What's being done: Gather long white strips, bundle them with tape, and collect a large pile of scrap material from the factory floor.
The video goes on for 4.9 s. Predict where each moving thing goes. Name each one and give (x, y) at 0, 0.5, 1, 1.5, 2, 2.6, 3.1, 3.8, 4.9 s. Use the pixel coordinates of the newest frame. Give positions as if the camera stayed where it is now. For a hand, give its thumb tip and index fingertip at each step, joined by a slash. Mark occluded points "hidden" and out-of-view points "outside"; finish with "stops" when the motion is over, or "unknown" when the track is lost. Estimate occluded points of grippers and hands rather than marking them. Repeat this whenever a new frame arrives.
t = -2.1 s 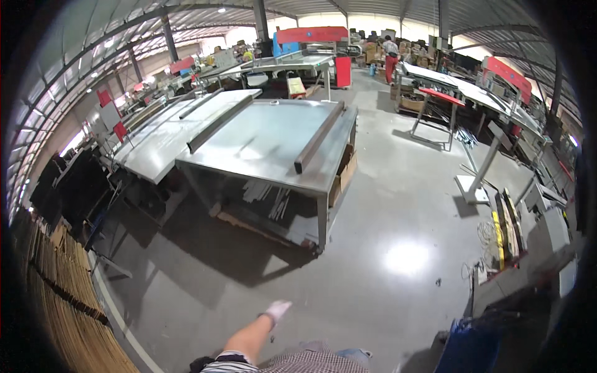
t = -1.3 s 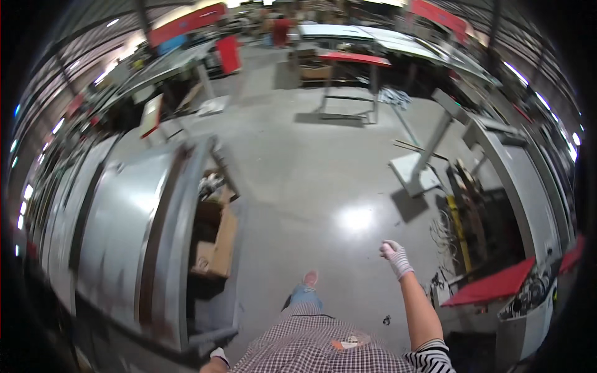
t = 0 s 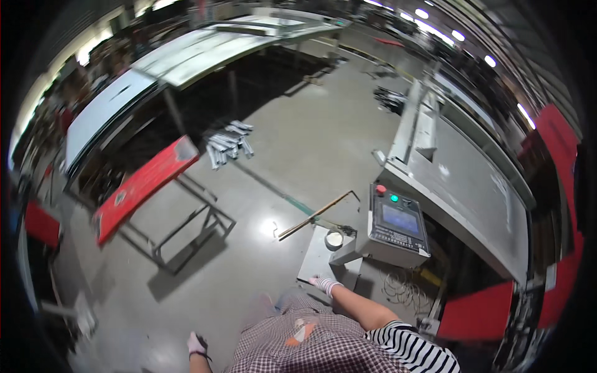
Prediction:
left hand: (195, 330)/(197, 338) (233, 151)/(228, 144) (259, 128)/(254, 131) (357, 63)/(358, 64) (359, 78)/(357, 80) (411, 88)/(410, 90) (422, 101)/(422, 103) (453, 115)/(451, 116) (451, 115)/(449, 116)
right hand: (307, 279)/(310, 280) (295, 178)/(296, 183) (351, 120)/(352, 122) (349, 131)/(350, 134) (404, 92)/(403, 94) (403, 115)/(402, 115) (427, 125)/(425, 126) (466, 139)/(466, 141) (494, 160)/(497, 165)

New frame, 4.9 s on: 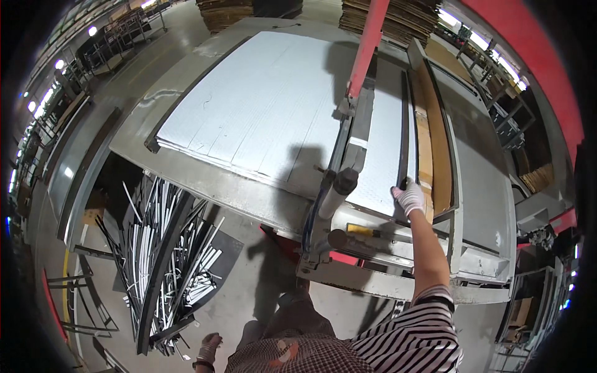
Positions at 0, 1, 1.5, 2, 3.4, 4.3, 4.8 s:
taped bundle of dark gray strips: (362, 117) (367, 111) (382, 170) (382, 170) (383, 176) (347, 213) (342, 229)
long thin dark bar: (405, 131) (390, 139) (393, 163) (382, 364) (345, 337) (347, 282) (358, 282)
left hand: (216, 337)/(218, 336) (228, 295)/(231, 297) (248, 284)/(248, 288) (248, 313)/(249, 321) (386, 286)/(366, 267) (308, 328)/(319, 310) (300, 337)/(308, 321)
right hand: (392, 188)/(406, 178) (368, 171)/(383, 149) (390, 244)/(396, 245) outside (336, 360)/(337, 362) outside outside

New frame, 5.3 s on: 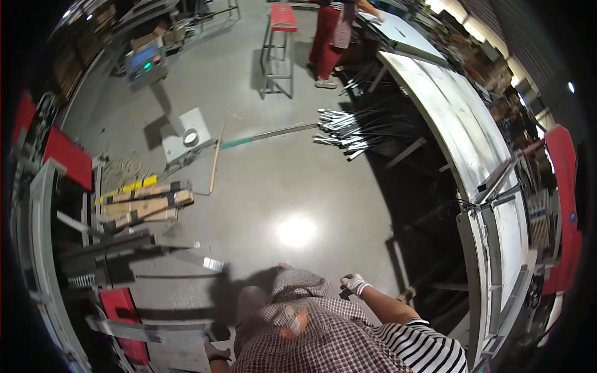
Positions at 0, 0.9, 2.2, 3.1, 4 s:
taped bundle of dark gray strips: (149, 332) hidden (361, 124) hidden hidden
left hand: (225, 338)/(210, 334) (327, 67)/(324, 69) (329, 45)/(325, 46) (360, 78)/(356, 82) (371, 89)/(367, 79)
right hand: (342, 280)/(342, 279) (368, 180)/(366, 183) (317, 54)/(314, 56) (363, 106)/(364, 108) (357, 105)/(358, 107)

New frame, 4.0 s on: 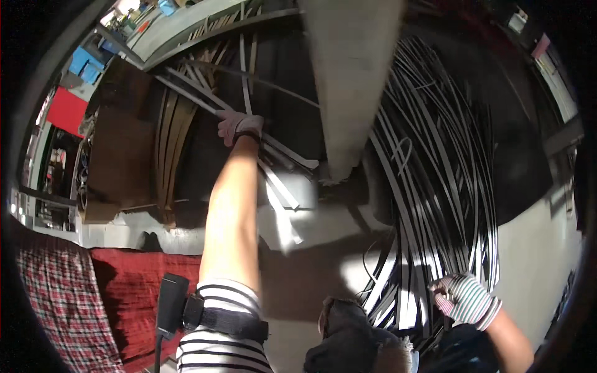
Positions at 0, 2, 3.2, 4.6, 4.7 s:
bunch of white and tan strips: (224, 117) (287, 177) (301, 143) (500, 166) (476, 182)
left hand: (259, 115)/(215, 116) (260, 191)/(235, 174) (233, 151)/(206, 147) unknown
right hand: (439, 300)/(440, 290) (292, 137)/(317, 120) (283, 69)/(310, 73) unknown

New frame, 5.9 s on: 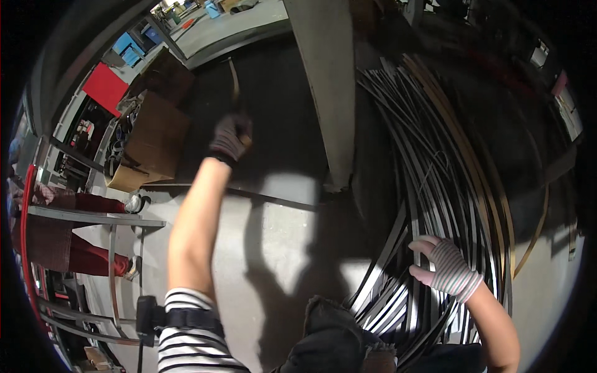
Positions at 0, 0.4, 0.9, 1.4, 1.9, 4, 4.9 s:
long tan and black strip: (237, 107) (372, 204) (436, 310) (551, 291) (529, 245) hidden hidden
pile of white and black scrap strips: (424, 200) (424, 200) (424, 200) (424, 200) (424, 200) (528, 319) hidden
large dark gray flexible sheet: (373, 177) (373, 177) (373, 177) (373, 177) (380, 182) (507, 341) hidden
left hand: (248, 126)/(247, 129) (387, 278)/(396, 255) (423, 284)/(433, 266) (517, 149)/(512, 151) (355, 169)/(338, 163) unknown
right hand: (414, 268)/(415, 244) (337, 205)/(345, 207) (481, 337)/(483, 338) (480, 322)/(482, 311) (498, 240)/(508, 223) (519, 362)/(529, 348) unknown

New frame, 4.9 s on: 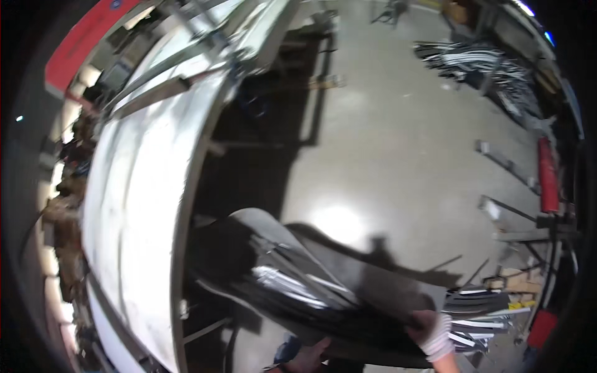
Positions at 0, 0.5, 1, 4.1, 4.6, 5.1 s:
pile of white and black scrap strips: (322, 294) (451, 97) outside hidden hidden hidden
large dark gray flexible sheet: (317, 308) (429, 125) outside hidden hidden hidden
left hand: (331, 349)/(332, 336) (458, 101)/(457, 109) outside unknown
right hand: (409, 330)/(415, 315) (515, 111)/(518, 118) outside unknown

